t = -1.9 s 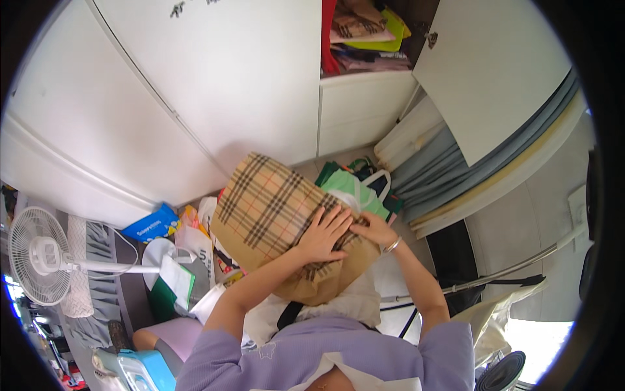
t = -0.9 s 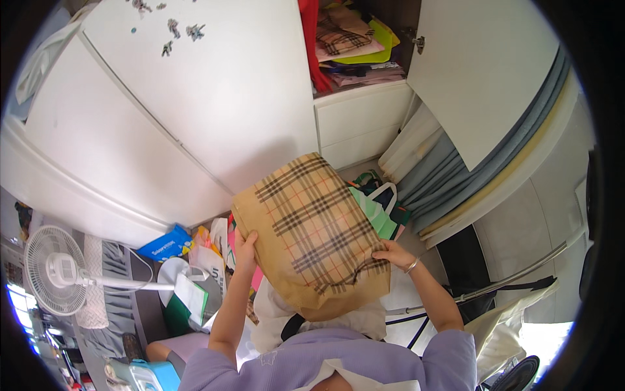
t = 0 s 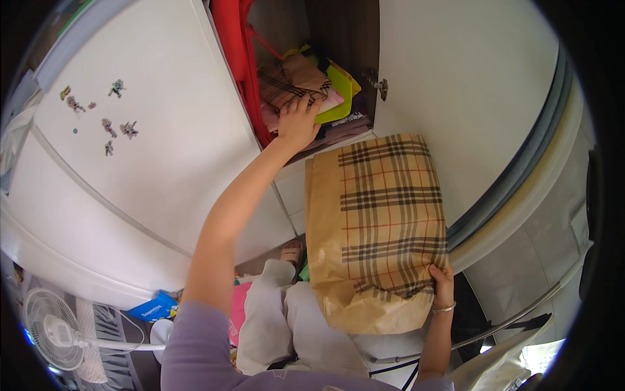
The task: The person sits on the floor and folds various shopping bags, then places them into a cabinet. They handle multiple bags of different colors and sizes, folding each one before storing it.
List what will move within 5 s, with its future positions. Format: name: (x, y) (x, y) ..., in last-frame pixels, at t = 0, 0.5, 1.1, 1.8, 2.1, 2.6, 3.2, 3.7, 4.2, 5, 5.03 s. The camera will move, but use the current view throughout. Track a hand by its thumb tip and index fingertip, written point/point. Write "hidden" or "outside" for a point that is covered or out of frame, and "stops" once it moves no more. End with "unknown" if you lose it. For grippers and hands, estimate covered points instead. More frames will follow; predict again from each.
large tan plaid bag: (376, 230) (377, 200) (340, 130) (329, 121) (322, 116) stops
small folded plaid and pale pink bags: (298, 86) (298, 65) (279, 17) (302, 76) (294, 82) (303, 85) (303, 85) hidden hidden hidden hidden
bright pink bag: (239, 311) (239, 311) (239, 311) (239, 311) (239, 311) (239, 311) (239, 311) (263, 310) (245, 315) (232, 310) (232, 310)
left hand: (317, 123)/(318, 97) (294, 82)/(291, 65) (272, 36)/(266, 18) (307, 101)/(315, 86) (310, 109)/(310, 95) (321, 108)/(315, 89) (204, 305)/(198, 299) (252, 336)/(238, 341) (219, 331)/(220, 324) (205, 331)/(210, 326) (205, 330)/(210, 327)
right hand: (432, 266)/(431, 252) (460, 215)/(460, 199) (393, 140)/(389, 135) (342, 88)/(347, 80) (338, 107)/(343, 91) (349, 115)/(353, 99) (352, 218)/(352, 203) (252, 272)/(247, 262) (256, 297)/(263, 286) (256, 304)/(252, 299) (256, 305)/(252, 299)

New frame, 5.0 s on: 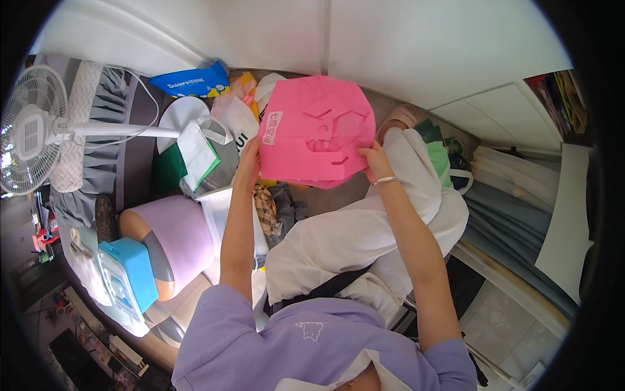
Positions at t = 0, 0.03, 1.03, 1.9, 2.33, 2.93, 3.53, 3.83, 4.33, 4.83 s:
bright pink bag: (316, 132) (316, 133) (216, 140) (246, 196) (246, 196) (246, 196) (246, 196) hidden hidden hidden
white bag with teal lettering: (325, 95) (325, 95) (325, 95) (309, 126) (411, 77) (465, 182) (440, 202) (442, 202) (416, 208) (416, 213)
bunch of bags with light green tote on top: (438, 162) (438, 162) (438, 162) (438, 162) (438, 162) (438, 162) (419, 175) (418, 178) (416, 170) (420, 173)
left hand: (259, 140)/(268, 136) (259, 139)/(266, 135) (197, 168)/(202, 161) (274, 136)/(269, 135) (338, 98)/(342, 78) (474, 170)/(473, 168) (405, 174)/(404, 153) (404, 177)/(395, 154) (397, 181)/(395, 163) (402, 183)/(395, 159)
right hand: (358, 148)/(355, 138) (358, 149)/(355, 138) (364, 142)/(360, 139) (346, 137)/(344, 133) (440, 152)/(459, 131) (462, 222)/(450, 210) (423, 239)/(422, 235) (421, 235)/(420, 232) (410, 244)/(411, 242) (411, 250)/(414, 249)

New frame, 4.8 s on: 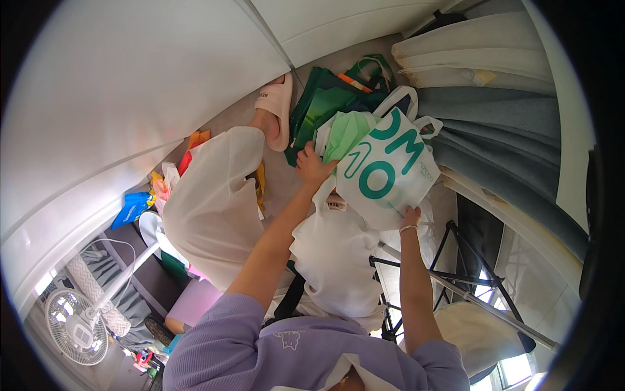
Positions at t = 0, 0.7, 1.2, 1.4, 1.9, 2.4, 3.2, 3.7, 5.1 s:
white bag with teal lettering: (386, 166) (394, 170) (416, 177) (424, 180) (363, 154) hidden hidden hidden hidden
bunch of bags with light green tote on top: (347, 137) (349, 134) (366, 141) (380, 135) (369, 65) (391, 137) (366, 137) (344, 133) (344, 133)
left hand: (336, 162)/(310, 143) (326, 140)/(308, 126) (328, 137)/(317, 122) (324, 128)/(315, 109) (248, 73)/(224, 50) (311, 112)/(310, 95) (330, 129)/(307, 110) (300, 122)/(295, 113) (230, 232)/(225, 225)
right hand: (406, 206)/(410, 201) (406, 210)/(405, 205) (406, 217)/(405, 213) (407, 217)/(406, 214) (381, 180)/(385, 176) (393, 170)/(393, 169) (391, 167)/(402, 166) (403, 167)/(417, 165) (250, 195)/(254, 180)

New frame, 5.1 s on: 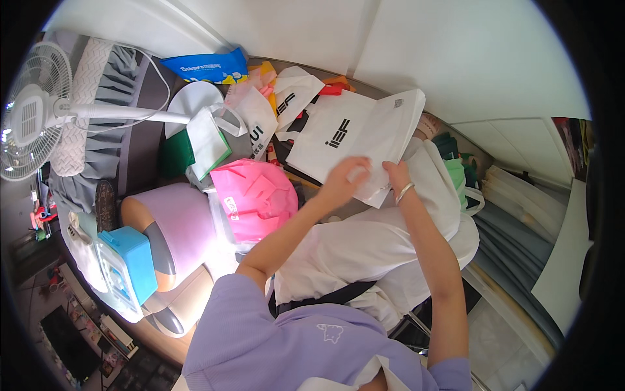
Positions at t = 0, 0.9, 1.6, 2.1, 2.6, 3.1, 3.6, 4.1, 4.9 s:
white iiEF bag: (352, 139) (371, 192) stops
white iiEF bag: (295, 95) (287, 86) (323, 144) (328, 142) (295, 153) (323, 128) (362, 122) (362, 135) (377, 141)
left hand: (362, 174)/(363, 165) (288, 115)/(284, 110) (307, 137)/(295, 116) (282, 131)/(281, 126) (250, 138)/(262, 128) (242, 77)/(243, 61) (288, 87)/(285, 74) (347, 122)/(347, 112) (372, 124)/(372, 102)
right hand: (383, 163)/(384, 156) (357, 158)/(354, 155) (356, 156)/(353, 150) (381, 155)/(382, 152) (366, 142)/(389, 113) (416, 108)/(414, 110) (439, 124)/(436, 121) (400, 146)/(396, 125) (404, 138)/(414, 132)

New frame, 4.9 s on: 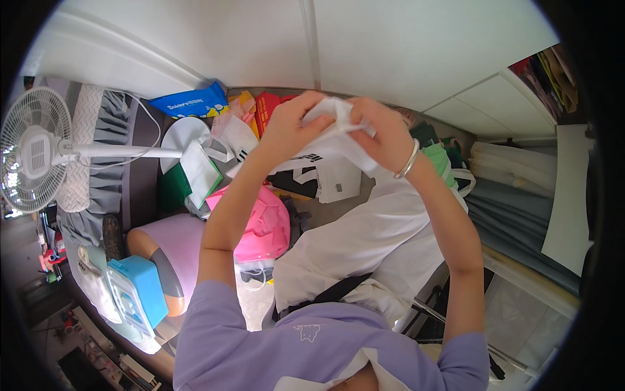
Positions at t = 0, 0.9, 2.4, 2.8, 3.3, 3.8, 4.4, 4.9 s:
white iiEF bag: (332, 135) (331, 159) (383, 152) (362, 153) (328, 154) (309, 141) (318, 140) (322, 137)
left hand: (326, 122)/(323, 103) (265, 169)/(264, 164) (331, 156)/(344, 162) (282, 126)/(278, 127) (337, 157)/(331, 138) (304, 140)/(316, 149) (299, 134)/(287, 124) (297, 134)/(290, 141)
right hand: (357, 127)/(362, 119) (384, 134)/(388, 131) (447, 148)/(443, 145) (440, 151)/(441, 146) (383, 161)/(388, 157) (348, 127)/(349, 132) (353, 156)/(358, 157) (344, 159)/(356, 156)

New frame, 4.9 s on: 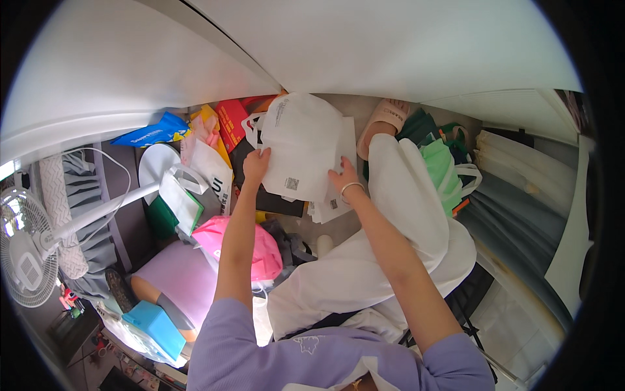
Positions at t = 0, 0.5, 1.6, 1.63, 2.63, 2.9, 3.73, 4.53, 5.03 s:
bunch of bags with light green tote on top: (441, 174) (441, 174) (441, 174) (441, 174) (441, 174) (441, 174) (415, 189) hidden hidden
white iiEF bag: (335, 181) (333, 170) (310, 151) (314, 152) (497, 189) (522, 217) (473, 207) (420, 195) (415, 189)
white iiEF bag: (301, 147) (336, 163) (314, 140) (318, 142) (499, 175) (524, 213) (474, 203) (420, 192) (415, 185)
left hand: (271, 149)/(265, 157) (309, 180)/(292, 166) (322, 191)/(316, 165) (326, 196)/(321, 169) (443, 300)/(488, 283) (501, 218)/(522, 191) (400, 180)/(398, 164) (416, 184)/(430, 164) (399, 186)/(415, 167)
right hand: (329, 170)/(343, 160) (363, 162)/(372, 149) (339, 170)/(337, 162) (340, 176)/(340, 165) (503, 216)/(501, 202) (539, 233)/(539, 214) (492, 209)/(491, 192) (436, 178)/(438, 163) (411, 207)/(431, 189)

